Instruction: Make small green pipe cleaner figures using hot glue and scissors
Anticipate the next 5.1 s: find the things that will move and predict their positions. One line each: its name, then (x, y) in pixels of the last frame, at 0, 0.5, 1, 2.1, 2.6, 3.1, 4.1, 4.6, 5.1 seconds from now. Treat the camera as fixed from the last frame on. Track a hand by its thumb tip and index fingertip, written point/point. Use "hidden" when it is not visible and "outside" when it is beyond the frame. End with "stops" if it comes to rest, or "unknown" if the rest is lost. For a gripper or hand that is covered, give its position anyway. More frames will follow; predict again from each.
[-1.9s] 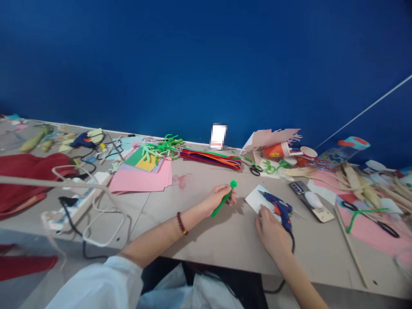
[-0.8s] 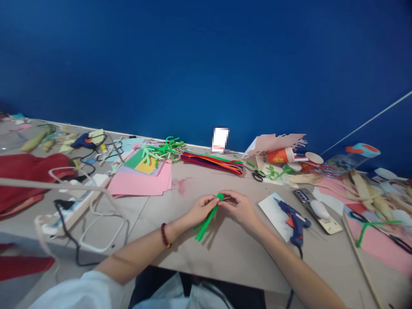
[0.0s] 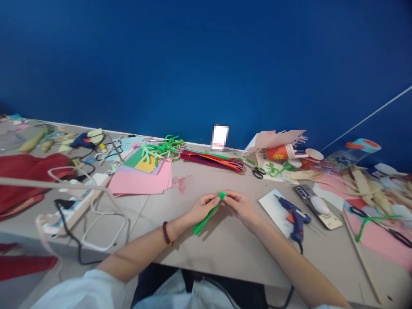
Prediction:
green pipe cleaner figure with round head: (210, 213) (212, 212) (211, 204) (199, 166) (198, 167) (197, 162) (188, 180) (201, 189) (204, 189)
long straight green pipe cleaner: hidden hidden hidden (215, 157) (219, 133) (219, 137) (226, 167) (222, 185) (226, 187)
left hand: (221, 198)/(222, 207) (221, 197)/(219, 206) (217, 191)/(216, 197) (206, 168)/(211, 163) (205, 167)/(209, 160) (203, 155)/(205, 154) (195, 165)/(194, 175) (206, 188)/(205, 181) (210, 179)/(206, 182)
right hand: (224, 198)/(219, 194) (228, 195)/(222, 192) (224, 164)/(223, 165) (217, 155)/(215, 157) (228, 140)/(224, 138) (228, 142)/(226, 149) (231, 174)/(228, 173) (222, 187)/(218, 186) (224, 188)/(221, 186)

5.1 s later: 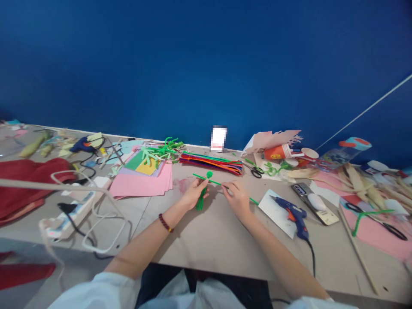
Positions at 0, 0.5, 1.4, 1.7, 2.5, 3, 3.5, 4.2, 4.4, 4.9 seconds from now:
green pipe cleaner figure with round head: (204, 190) (202, 189) (205, 192) (205, 191) (197, 185) (201, 187) (202, 189) (210, 195) stops
long straight green pipe cleaner: (225, 186) (225, 188) (231, 190) (232, 188) (219, 183) (225, 185) (227, 190) (236, 201) (236, 201) (238, 197)
left hand: (210, 179)/(206, 183) (208, 179)/(204, 182) (211, 182)/(207, 184) (209, 181)/(206, 183) (201, 175)/(197, 178) (205, 178)/(202, 181) (208, 180)/(205, 183) (215, 188)/(212, 190) (217, 190)/(214, 190) (215, 188)/(214, 186)

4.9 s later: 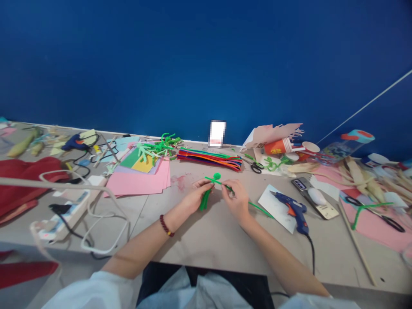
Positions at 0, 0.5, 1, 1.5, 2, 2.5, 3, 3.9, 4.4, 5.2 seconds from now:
green pipe cleaner figure with round head: (209, 191) (198, 185) (211, 187) (211, 188) (211, 187) (206, 185) (204, 191) (205, 192) (213, 202) (223, 209)
left hand: (214, 185)/(213, 182) (204, 175)/(202, 177) (215, 186)/(215, 189) (212, 188)/(215, 190) (215, 187)/(217, 189) (211, 184)/(213, 189) (211, 183)/(211, 187) (212, 184)/(213, 184) (221, 193)/(222, 195) (224, 194)/(223, 202)
right hand: (225, 186)/(222, 186) (225, 185)/(220, 183) (219, 187)/(217, 180) (217, 188)/(216, 182) (220, 187)/(217, 181) (235, 188)/(232, 179) (308, 226)/(315, 236) (297, 218)/(306, 224) (225, 194)/(226, 183) (225, 194)/(224, 186)

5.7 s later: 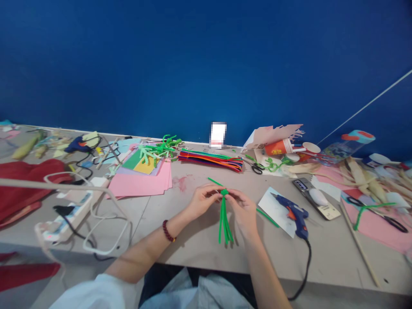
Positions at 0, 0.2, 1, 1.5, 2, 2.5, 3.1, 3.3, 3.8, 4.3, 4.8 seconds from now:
green pipe cleaner figure with round head: (224, 214) (226, 215) (230, 217) (228, 218) (223, 213) (215, 211) (214, 204) (218, 194) (222, 194) stops
left hand: (222, 195)/(225, 190) (223, 195)/(223, 192) (223, 198)/(224, 192) (221, 198)/(224, 194) (224, 197)/(223, 187) (223, 195)/(217, 192) (224, 195)/(224, 189) stops

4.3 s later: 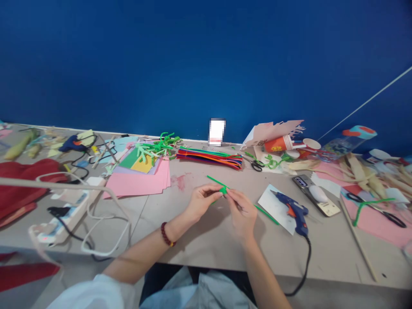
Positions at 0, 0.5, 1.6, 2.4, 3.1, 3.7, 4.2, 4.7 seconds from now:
green pipe cleaner figure with round head: (222, 193) (223, 194) (225, 208) (227, 209) (226, 196) (225, 196) (228, 206) (224, 208)
left hand: (223, 195)/(221, 190) (223, 194)/(224, 187) (220, 190)/(222, 181) (219, 194)/(224, 188) (217, 188)/(218, 183) (219, 193)/(224, 188) (220, 191)/(224, 186) (217, 189)/(221, 187)

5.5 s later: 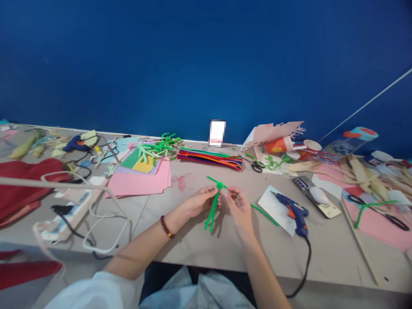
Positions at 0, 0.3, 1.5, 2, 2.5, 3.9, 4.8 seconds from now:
green pipe cleaner figure with round head: (215, 204) (212, 207) (211, 204) (213, 206) (219, 197) (217, 198) (213, 190)
left hand: (220, 191)/(219, 195) (224, 194)/(219, 202) (223, 197)/(221, 204) (226, 202)/(224, 207) (222, 199)/(224, 203) (220, 201)/(221, 208) (225, 195)/(223, 193)
right hand: (227, 194)/(229, 191) (223, 197)/(219, 195) (224, 198)/(224, 190) (225, 200)/(226, 206) (227, 194)/(227, 193) (225, 197)/(226, 201) (227, 201)/(224, 194)

